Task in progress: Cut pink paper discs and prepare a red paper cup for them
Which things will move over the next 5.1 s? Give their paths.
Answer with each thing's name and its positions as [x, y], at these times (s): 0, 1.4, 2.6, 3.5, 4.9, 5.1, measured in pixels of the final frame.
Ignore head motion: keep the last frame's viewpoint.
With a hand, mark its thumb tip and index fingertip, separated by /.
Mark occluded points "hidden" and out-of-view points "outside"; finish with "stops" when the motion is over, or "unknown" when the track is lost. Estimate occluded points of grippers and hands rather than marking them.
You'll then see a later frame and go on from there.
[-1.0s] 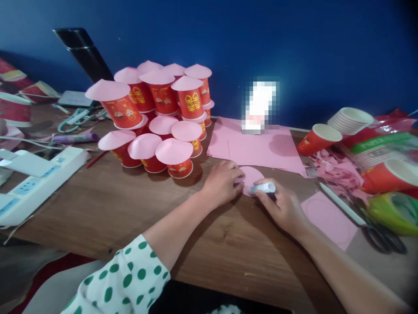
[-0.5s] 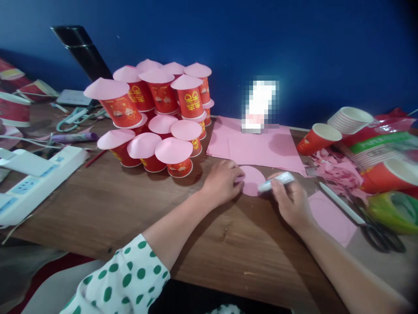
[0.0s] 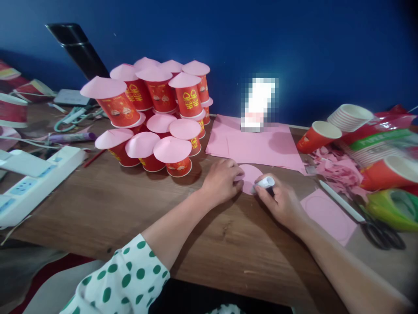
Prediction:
pink paper disc: [248, 179] [250, 179] [250, 180] [262, 170] stops
white glue stick: [265, 183] [300, 169] [321, 186] stops
left hand: [241, 181]/[244, 176] [240, 180]/[245, 174] [246, 183]/[248, 166] [256, 172]/[248, 157] [261, 179]/[255, 177] [260, 176]/[255, 175]
right hand: [257, 186]/[257, 187] [287, 170]/[291, 163] [263, 182]/[263, 180] [273, 175]/[277, 161] [274, 176]/[272, 177] [273, 176]/[269, 176]

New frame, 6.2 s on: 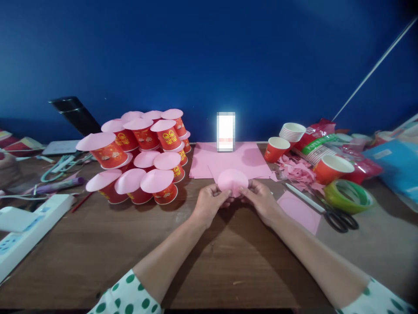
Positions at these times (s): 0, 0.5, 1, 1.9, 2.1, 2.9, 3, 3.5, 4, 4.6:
left hand: [235, 190]/[231, 190] [236, 194]/[229, 185] [237, 195]/[228, 184] [233, 190]/[228, 182] [233, 190]/[228, 182] [231, 186]/[219, 176] [231, 186]/[219, 176] [227, 185]/[217, 174] [233, 190]/[221, 176] [231, 188]/[219, 175]
right hand: [240, 186]/[242, 190] [240, 184]/[241, 190] [236, 191]/[236, 184] [234, 196]/[235, 183] [234, 195]/[236, 182] [233, 201]/[236, 176] [232, 201]/[235, 176] [235, 194]/[237, 176] [236, 191]/[239, 175] [235, 195]/[238, 178]

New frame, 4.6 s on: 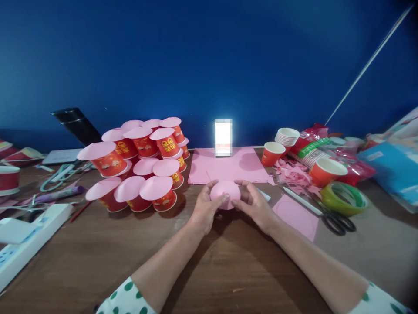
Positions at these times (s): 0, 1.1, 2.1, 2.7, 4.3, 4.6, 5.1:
pink paper disc: [225, 194] [213, 186] [214, 186] [215, 188] [215, 188] [214, 187] [225, 187]
left hand: [229, 193]/[217, 181] [216, 185]/[205, 175] [217, 185]/[205, 175] [220, 188]/[208, 176] [219, 187]/[209, 176] [216, 186]/[206, 174] [217, 185]/[212, 175]
right hand: [233, 200]/[236, 183] [245, 222]/[233, 224] [244, 214]/[237, 197] outside [293, 295]/[280, 278] [230, 198]/[232, 186] [235, 190]/[237, 187]

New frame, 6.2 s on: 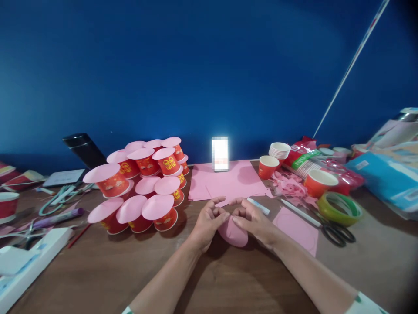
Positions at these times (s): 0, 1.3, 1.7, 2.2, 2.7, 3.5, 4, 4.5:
pink paper disc: [233, 228] [230, 221] [229, 227] [226, 226] [225, 223] [228, 225] stops
black-handled scissors: [327, 227] [327, 227] [327, 227] hidden hidden [271, 221] [238, 210] [239, 211]
left hand: [230, 214]/[225, 199] [229, 213]/[227, 213] [232, 215]/[227, 208] [229, 213]/[224, 205] [225, 209]/[223, 204] [228, 214]/[225, 204] [229, 216]/[227, 207] [230, 217]/[229, 218]
right hand: [232, 218]/[231, 206] [273, 217]/[268, 212] [334, 229]/[330, 228] unknown

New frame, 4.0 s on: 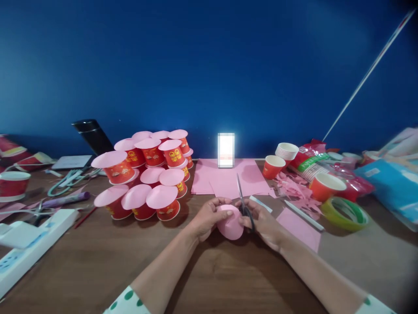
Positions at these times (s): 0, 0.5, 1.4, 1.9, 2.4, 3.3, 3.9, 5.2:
pink paper disc: [231, 222] [231, 222] [218, 216] stops
black-handled scissors: [244, 206] [244, 207] [236, 218] stops
left hand: [233, 212]/[230, 202] [233, 212]/[232, 213] [223, 203]/[222, 207] stops
right hand: [239, 220]/[238, 206] [239, 219]/[237, 206] [240, 227]/[231, 220] stops

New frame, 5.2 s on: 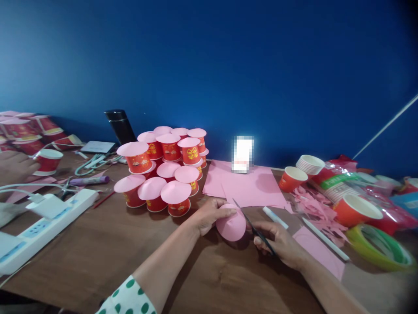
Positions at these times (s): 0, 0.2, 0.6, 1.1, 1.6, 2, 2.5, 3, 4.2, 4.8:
pink paper disc: [231, 222] [230, 223] [229, 221] [228, 221] [229, 222] [230, 224] [230, 226] [230, 225] [229, 221] [234, 214]
black-handled scissors: [253, 229] [253, 229] [253, 229] [253, 228] [254, 228] [253, 230] [253, 230] [253, 230] [258, 224] [297, 201]
left hand: [238, 212]/[235, 213] [238, 212]/[236, 213] [237, 211]/[236, 212] [236, 211]/[235, 211] [237, 213]/[234, 214] [239, 216]/[236, 215] [239, 217]/[238, 215] [239, 217]/[238, 216] [237, 211]/[234, 213] [234, 206]/[233, 199]
right hand: [253, 238]/[244, 230] [253, 238]/[244, 229] [253, 238]/[244, 229] [252, 238]/[243, 229] [253, 237]/[245, 228] [253, 240]/[244, 231] [254, 241]/[243, 232] [253, 241]/[244, 233] [256, 232]/[253, 218] [290, 211]/[293, 197]

